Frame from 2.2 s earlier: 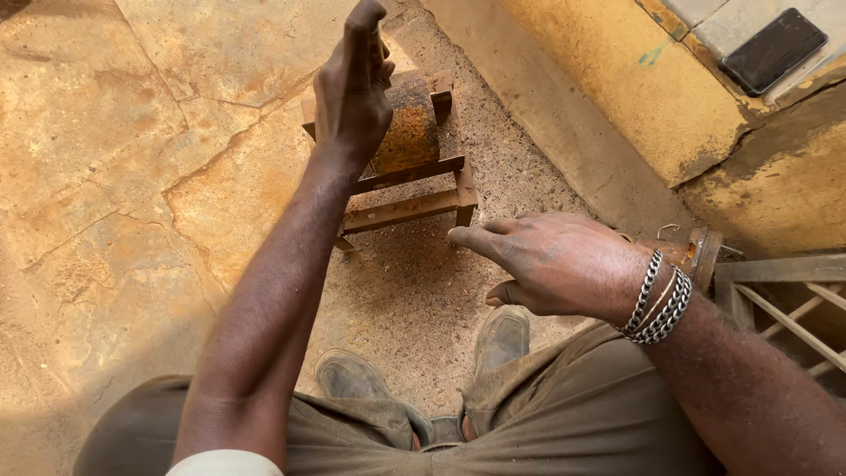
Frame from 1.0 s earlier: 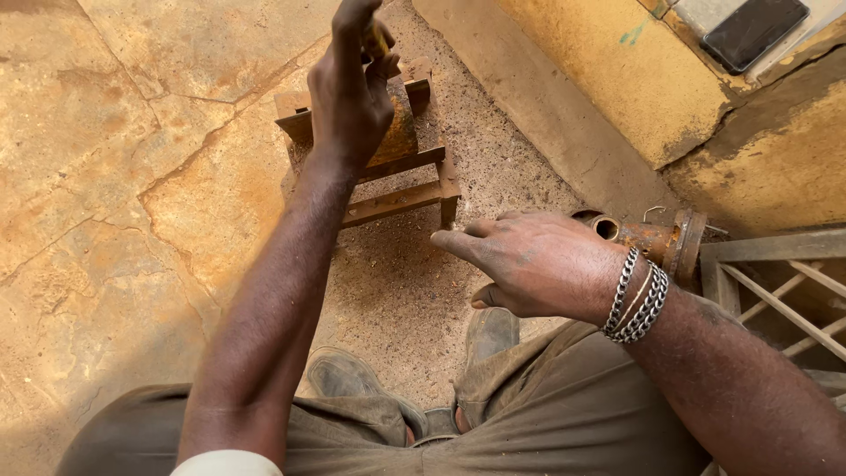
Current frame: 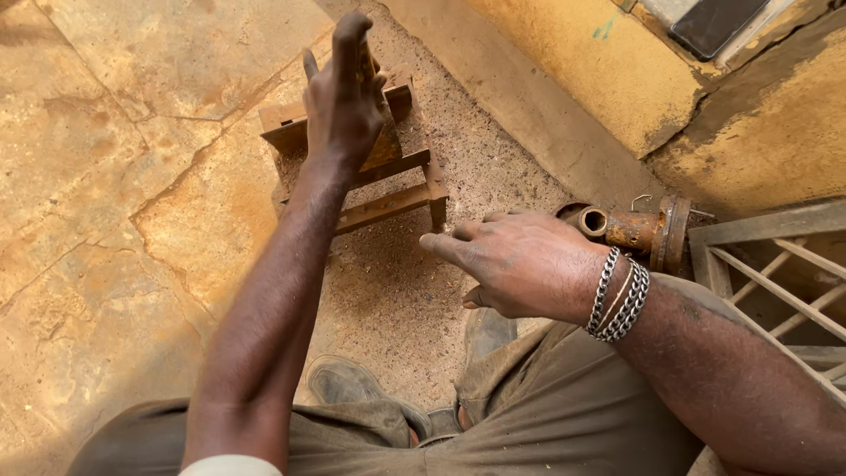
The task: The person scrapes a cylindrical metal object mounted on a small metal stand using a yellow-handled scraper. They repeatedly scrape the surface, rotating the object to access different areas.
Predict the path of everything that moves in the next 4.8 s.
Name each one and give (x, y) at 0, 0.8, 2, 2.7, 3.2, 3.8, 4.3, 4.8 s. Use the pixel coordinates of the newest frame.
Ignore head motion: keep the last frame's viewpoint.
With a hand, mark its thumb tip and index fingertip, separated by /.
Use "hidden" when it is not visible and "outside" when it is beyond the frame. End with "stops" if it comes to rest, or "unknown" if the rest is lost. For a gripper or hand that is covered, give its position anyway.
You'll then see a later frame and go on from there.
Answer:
yellow-handled scraper: (365, 61) (321, 38) (333, 72) (335, 55) (332, 58) (321, 70) (321, 44) (345, 77)
left hand: (372, 60)/(357, 19) (342, 45)/(333, 9) (349, 55)/(316, 12) (351, 49)/(332, 7) (345, 63)/(322, 26) (316, 67)/(305, 28) (342, 56)/(323, 11) (360, 82)/(352, 64)
right hand: (485, 296)/(431, 237) (471, 303)/(421, 226) (473, 307)/(422, 231) (469, 300)/(417, 230) (480, 290)/(430, 224) (478, 289)/(425, 225) (471, 295)/(420, 221) (440, 203)/(424, 122)

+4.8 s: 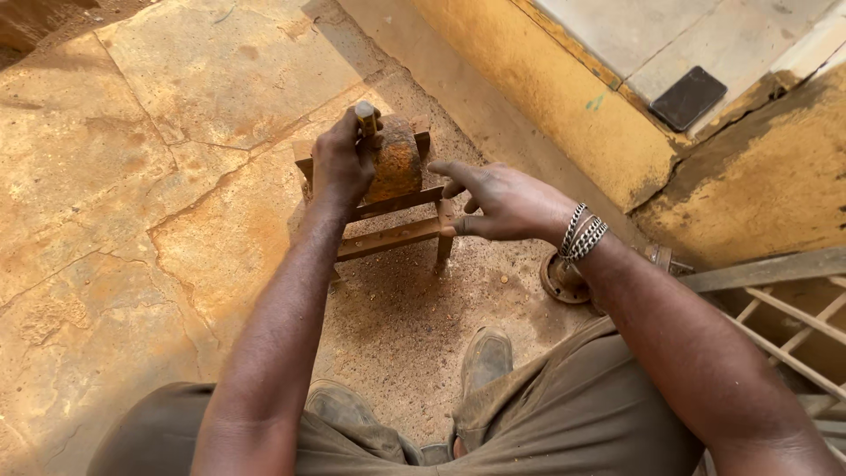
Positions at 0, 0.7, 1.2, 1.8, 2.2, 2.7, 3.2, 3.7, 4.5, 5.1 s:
yellow-handled scraper: (366, 123) (424, 116) (415, 134) (423, 142) (415, 129) (405, 128) (398, 116) (392, 122) (422, 114) (440, 115)
rusty metal cylinder: (391, 161) (377, 167) (380, 168) (394, 170) (395, 169) (397, 168) (399, 165) (400, 170) (404, 162) (424, 156)
left hand: (378, 129)/(374, 113) (410, 178)/(390, 132) (409, 184)/(381, 129) (416, 183)/(391, 128) (416, 183)/(391, 128) (419, 182)/(385, 128) (411, 176)/(385, 127) (424, 179)/(377, 129) (422, 180)/(376, 127) (415, 175)/(412, 173)
right hand: (445, 234)/(435, 165) (410, 115)/(425, 111) (399, 134)/(411, 136) (401, 128)/(411, 123) (395, 128)/(407, 129) (389, 127)/(404, 129) (383, 122)/(402, 127) (377, 129)/(394, 131) (403, 107)/(412, 101) (415, 119)/(422, 111)

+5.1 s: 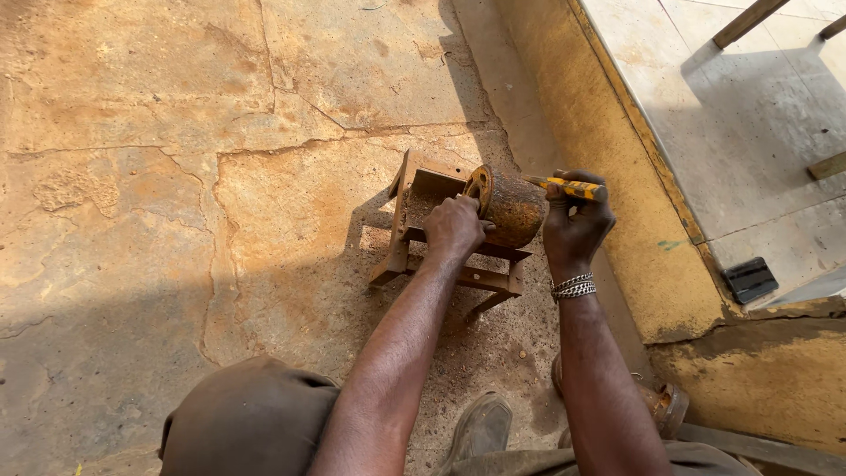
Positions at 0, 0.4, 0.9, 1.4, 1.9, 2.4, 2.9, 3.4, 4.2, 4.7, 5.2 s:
yellow-handled scraper: (564, 186) (557, 183) (561, 180) (557, 187) (560, 185) (553, 184) (537, 171) (532, 176) (551, 186) (541, 184) (545, 184)
rusty metal cylinder: (506, 206) (500, 202) stops
left hand: (467, 214)/(464, 211) (475, 215)/(468, 171) (475, 215)/(471, 159) stops
right hand: (540, 178)/(550, 175) (540, 178)/(556, 172) (545, 178)/(557, 172) (534, 181)/(548, 176) (537, 182)/(550, 173) (534, 184)/(543, 176) (530, 170)/(537, 168) (523, 181)/(531, 176) (534, 182)/(543, 177) (524, 183)/(535, 179) (523, 183)/(533, 184)

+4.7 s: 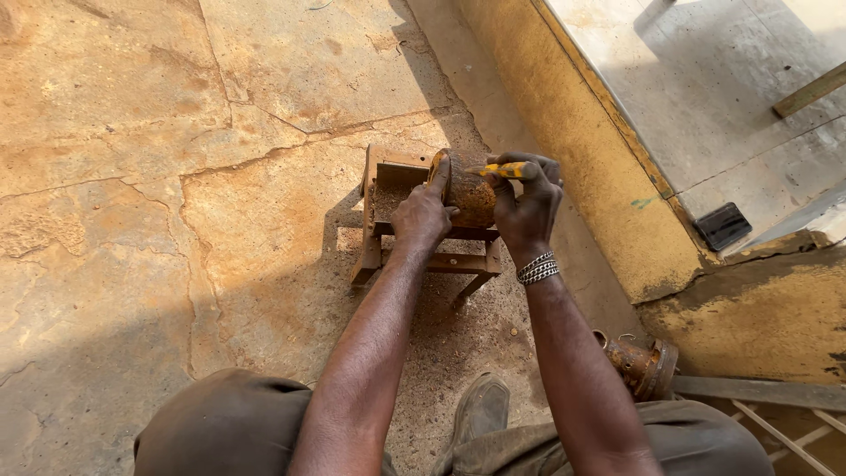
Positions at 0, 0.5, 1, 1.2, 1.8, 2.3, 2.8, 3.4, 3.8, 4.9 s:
yellow-handled scraper: (502, 171) (507, 169) (505, 165) (493, 169) (536, 170) (532, 174) (538, 177) (532, 179) (529, 173) (516, 169)
right hand: (485, 171)/(496, 166) (485, 171)/(496, 171) (486, 167)/(496, 165) (487, 178)/(491, 170) (517, 161)/(528, 157) (514, 162)/(522, 157) (518, 164)/(526, 159) (515, 181)/(525, 171) (516, 175)/(528, 168) (511, 163)/(520, 159)

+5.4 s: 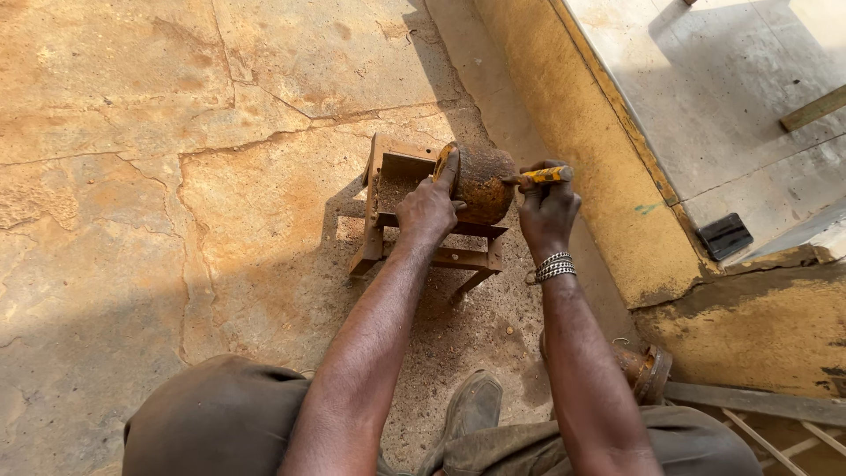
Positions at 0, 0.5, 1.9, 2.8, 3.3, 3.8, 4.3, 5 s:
yellow-handled scraper: (537, 177) (546, 166) (535, 170) (524, 168) (518, 168) (518, 172) (522, 169) (512, 175)
left hand: (446, 202)/(448, 153) (445, 198)/(462, 156) (456, 209)/(467, 159) (449, 209)/(464, 158) (466, 211)/(465, 158) (464, 212)/(466, 158) (462, 203)/(466, 156) (467, 214)/(467, 158)
right hand: (531, 171)/(540, 165) (533, 171)/(581, 137) (522, 169)/(557, 154) (517, 175)/(549, 151) (511, 176)/(541, 154) (515, 178)/(542, 157) (516, 173)/(544, 153) (510, 180)/(539, 159)

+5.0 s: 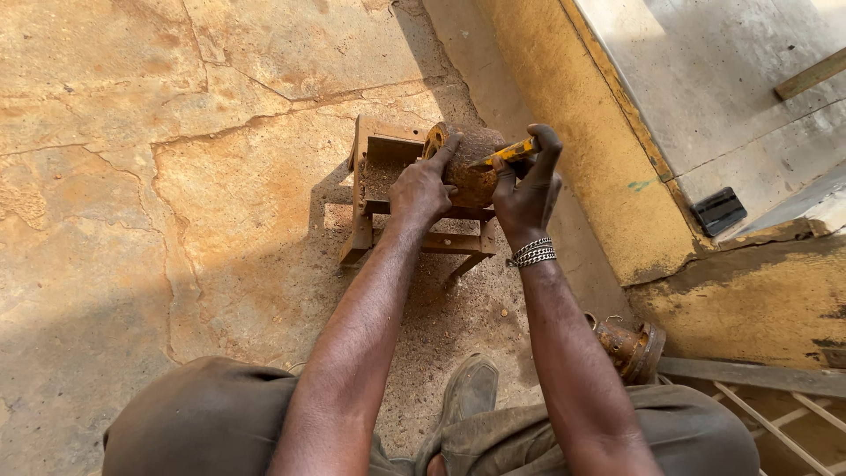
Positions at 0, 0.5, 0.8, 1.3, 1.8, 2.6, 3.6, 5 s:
yellow-handled scraper: (505, 155) (494, 155) (510, 166) (503, 164) (500, 165) (488, 162) (491, 160) (517, 156)
left hand: (458, 197)/(457, 138) (454, 196)/(455, 136) (457, 196)/(455, 135) (457, 199)/(436, 137) (455, 200)/(437, 138) (450, 196)/(442, 136) (455, 198)/(438, 137) (454, 203)/(436, 144)
right hand: (502, 160)/(533, 137) (490, 162)/(519, 139) (501, 163)/(535, 149) (494, 158)/(528, 146) (489, 159)/(523, 151) (488, 162)/(516, 142) (500, 161)/(525, 134) (504, 145)/(547, 126)

